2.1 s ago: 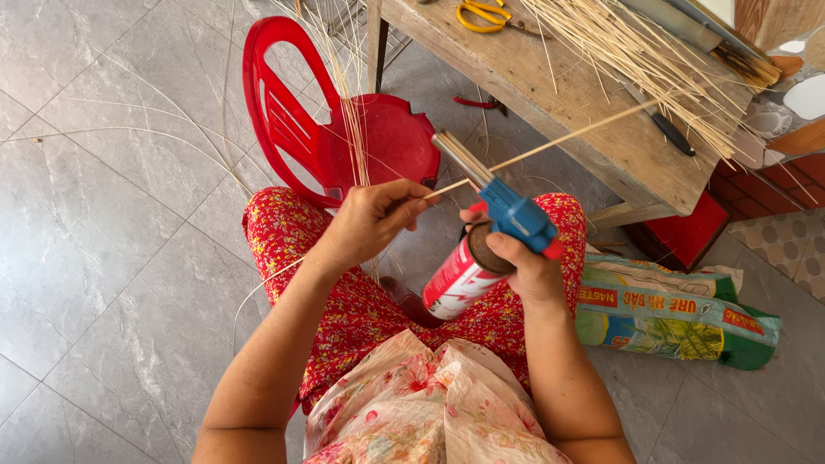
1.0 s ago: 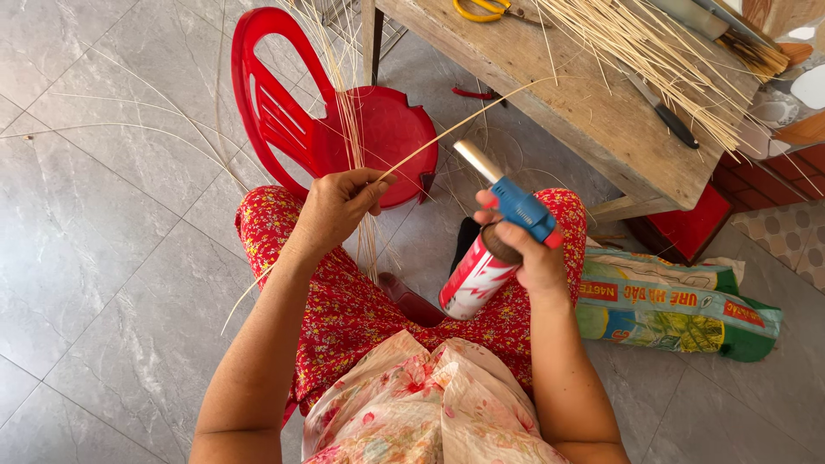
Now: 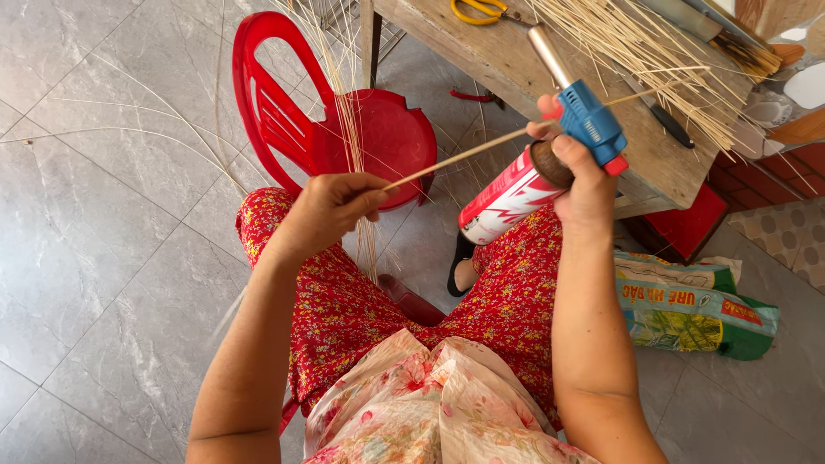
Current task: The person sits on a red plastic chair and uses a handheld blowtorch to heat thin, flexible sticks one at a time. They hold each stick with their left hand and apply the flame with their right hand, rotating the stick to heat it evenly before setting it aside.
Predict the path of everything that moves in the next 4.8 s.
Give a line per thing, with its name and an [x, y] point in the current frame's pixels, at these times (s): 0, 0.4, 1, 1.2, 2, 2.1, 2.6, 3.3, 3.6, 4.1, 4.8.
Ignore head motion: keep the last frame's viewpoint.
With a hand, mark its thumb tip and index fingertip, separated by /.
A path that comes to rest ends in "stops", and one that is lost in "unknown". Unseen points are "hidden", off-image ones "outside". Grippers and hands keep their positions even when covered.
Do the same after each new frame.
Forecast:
blue blowtorch on red and white gas can: [548, 162] [492, 245] [503, 233] [476, 229] [507, 239] [493, 251] [521, 227] [482, 212] [536, 163] [487, 246] [485, 230]
thin flexible stick: [470, 152] [424, 136] [451, 122] [467, 139] [445, 139] [441, 135] [462, 111] [517, 132] [491, 141] [444, 108] [441, 118]
left hand: [385, 194]/[392, 190] [374, 176]/[377, 172] [382, 182]/[385, 176] [401, 189]/[406, 183] [380, 179]/[385, 175] [379, 176]/[383, 172] [380, 179]/[384, 174] [418, 196]/[426, 192] [388, 195]/[397, 194] [373, 175]/[381, 179] [382, 182]/[391, 183]
right hand: [557, 146]/[556, 104] [493, 235]/[482, 197] [507, 220]/[501, 180] [478, 219]/[469, 182] [516, 232]/[505, 185] [494, 247]/[483, 210] [529, 216]/[527, 175] [488, 198]/[481, 158] [548, 143]/[552, 95] [490, 238]/[483, 201] [488, 221]/[476, 177]

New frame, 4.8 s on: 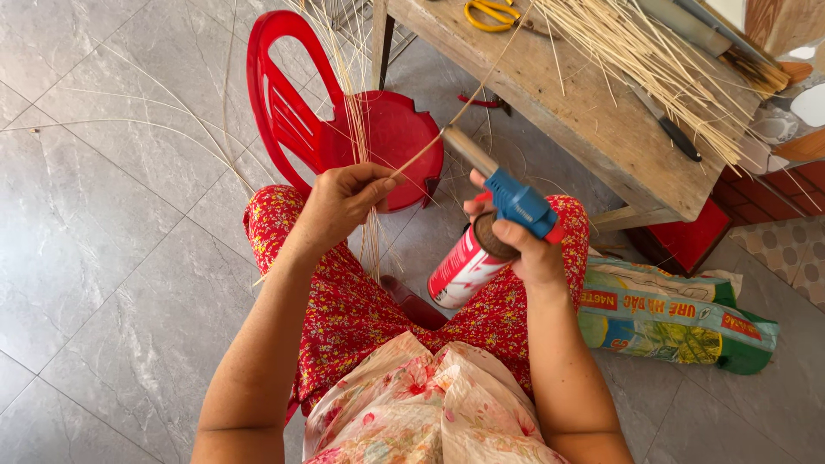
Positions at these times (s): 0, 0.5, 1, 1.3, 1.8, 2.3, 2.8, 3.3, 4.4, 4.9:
blue blowtorch on red and white gas can: [494, 233] [541, 159] [508, 230] [485, 245] [483, 218] [502, 176] [478, 252] [482, 245] [495, 202] [479, 205]
thin flexible stick: [454, 120] [483, 150] [453, 130] [459, 118] [448, 152] [459, 138] [458, 108] [458, 102] hidden hidden
left hand: [393, 182]/[401, 182] [397, 189]/[403, 188] [378, 175]/[383, 175] [377, 172]/[383, 173] [402, 186]/[411, 184] [393, 171]/[397, 167] [378, 159]/[381, 159] [369, 159]/[374, 158] outside [140, 220]/[154, 220]
right hand: [497, 225]/[486, 180] [553, 138]/[555, 99] [512, 218]/[506, 173] [488, 237]/[480, 201] [487, 206]/[481, 161] [509, 160]/[508, 108] [480, 246]/[472, 206] [486, 238]/[478, 198] [509, 183]/[504, 149] [486, 185]/[480, 157]

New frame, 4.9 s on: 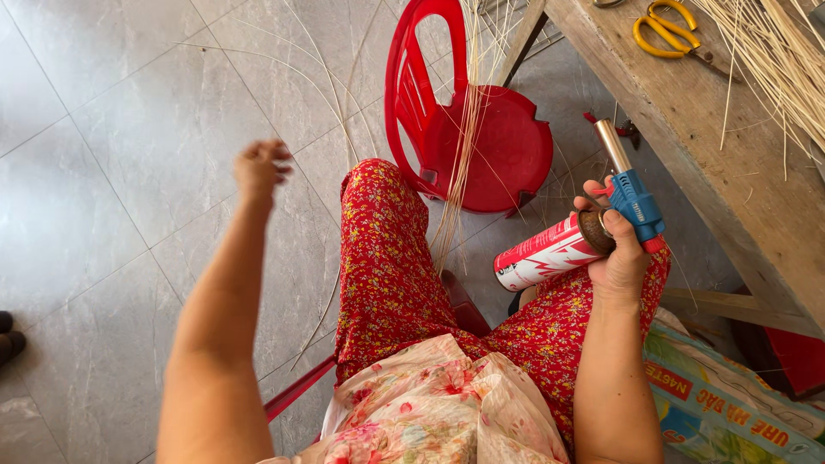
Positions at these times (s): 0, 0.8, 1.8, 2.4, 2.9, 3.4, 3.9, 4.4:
blue blowtorch on red and white gas can: [593, 231] [627, 200] [609, 190] [611, 197] [615, 214] [619, 236] [658, 286] [650, 305]
thin flexible stick: hidden hidden hidden hidden [463, 99] [500, 117] outside [591, 247]
left hand: [271, 142]/[281, 146] [397, 116]/[402, 107] [452, 168]/[445, 168] [451, 150]/[449, 151] [453, 148]/[459, 143] [490, 189]/[505, 177] [561, 39]/outside [534, 237]/[543, 226]
right hand: [611, 213]/[612, 182] [651, 183]/[652, 153] [621, 176]/[623, 155] [624, 181]/[626, 156] [629, 195]/[632, 172] [634, 219]/[638, 192] [692, 279]/[694, 236] [677, 307]/[667, 236]

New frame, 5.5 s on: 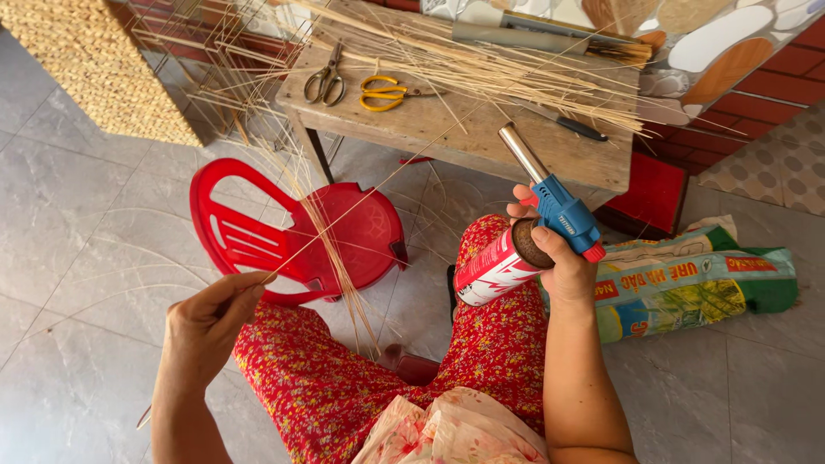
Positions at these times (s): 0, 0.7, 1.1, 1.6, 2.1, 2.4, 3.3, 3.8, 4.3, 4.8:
blue blowtorch on red and white gas can: [530, 244] [596, 182] [601, 177] [566, 209] [534, 232] [514, 245] [448, 294] [477, 268] [458, 292] [428, 311]
thin flexible stick: [342, 217] [355, 211] [358, 211] [359, 210] [351, 213] [348, 213] [335, 216] [330, 224] [330, 217] [333, 232]
left hand: [257, 291]/[263, 274] [252, 294]/[257, 278] [252, 295]/[256, 277] [254, 293]/[258, 277] [253, 294]/[258, 277] [253, 293]/[259, 277] [252, 288]/[260, 275] [252, 289]/[260, 276] [256, 287]/[264, 275] [278, 284]/[283, 276]
right hand: [540, 232]/[538, 187] [616, 160]/[625, 130] [622, 152]/[630, 122] [580, 189]/[583, 155] [544, 216]/[540, 177] [520, 234]/[514, 193] [448, 289]/[432, 258] [481, 254]/[473, 213] [458, 283]/[446, 244] [425, 305]/[411, 267]

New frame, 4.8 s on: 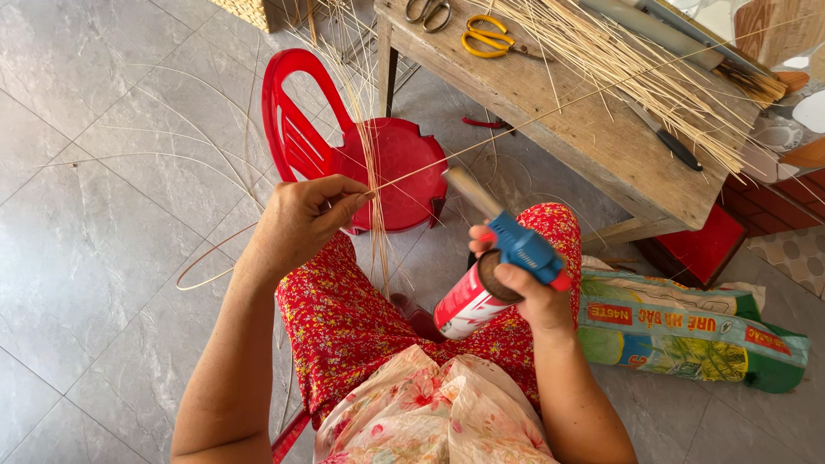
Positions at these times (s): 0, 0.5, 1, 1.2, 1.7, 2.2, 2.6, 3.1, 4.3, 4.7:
blue blowtorch on red and white gas can: [499, 276] [500, 243] [564, 188] [568, 182] [530, 243] [537, 233] [519, 242] [515, 239] [484, 223] [499, 251]
thin flexible stick: [432, 165] [520, 169] [473, 177] [463, 169] [431, 169] [427, 172] [422, 174] [407, 178] [426, 199] [403, 172]
left hand: [361, 199]/[364, 193] [429, 220]/[437, 209] [369, 234]/[375, 218] [358, 224]/[363, 211] [371, 206]/[373, 199] [370, 205]/[370, 200] [371, 206]/[372, 199] [369, 204]/[372, 195] [378, 217]/[384, 204] [359, 199]/[363, 190]
right hand: [503, 268]/[492, 227] [508, 234]/[497, 191] [581, 168]/[576, 135] [586, 163]/[581, 135] [536, 228]/[528, 202] [542, 210]/[536, 190] [523, 223]/[515, 201] [516, 222]/[509, 199] [485, 205]/[477, 174] [502, 239]/[491, 201]

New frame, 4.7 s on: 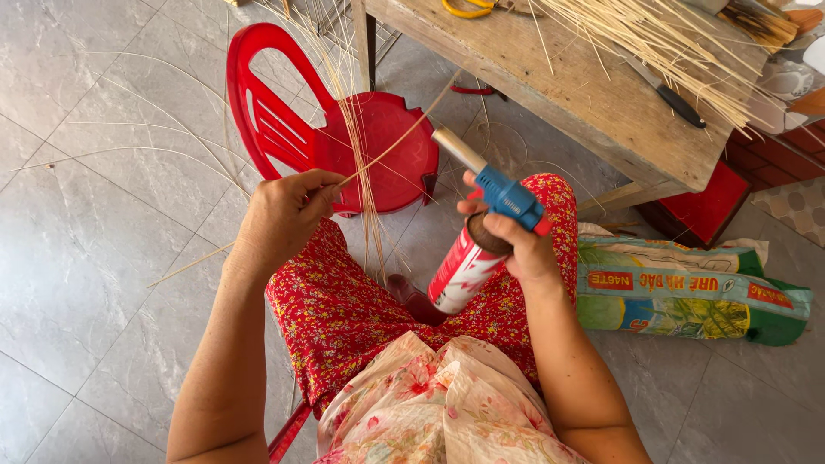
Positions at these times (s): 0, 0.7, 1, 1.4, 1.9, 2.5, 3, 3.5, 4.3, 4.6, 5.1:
blue blowtorch on red and white gas can: [487, 233] [500, 197] [472, 237] [464, 213] [526, 181] [487, 234] [516, 204] [464, 210] [494, 219] [479, 240] [469, 233]
thin flexible stick: [380, 156] [379, 161] [381, 157] [422, 186] [428, 162] [415, 109] [420, 100] [529, 134] [418, 93] [423, 81] [410, 73]
left hand: [336, 188]/[340, 178] [335, 189]/[339, 180] [340, 188]/[344, 181] [382, 210]/[388, 201] [320, 193]/[329, 187] [309, 182]/[318, 178] [308, 182]/[317, 179] [378, 203]/[386, 195] [344, 170]/[350, 172] [342, 165]/[350, 170] [338, 166]/[346, 171]
right hand: [489, 221]/[476, 181] [503, 176]/[496, 151] [475, 221]/[457, 187] [467, 199]/[453, 158] [538, 164]/[529, 109] [487, 227]/[473, 184] [526, 186]/[523, 139] [470, 197]/[457, 148] [497, 212]/[484, 161] [478, 234]/[464, 190] [474, 226]/[459, 174]

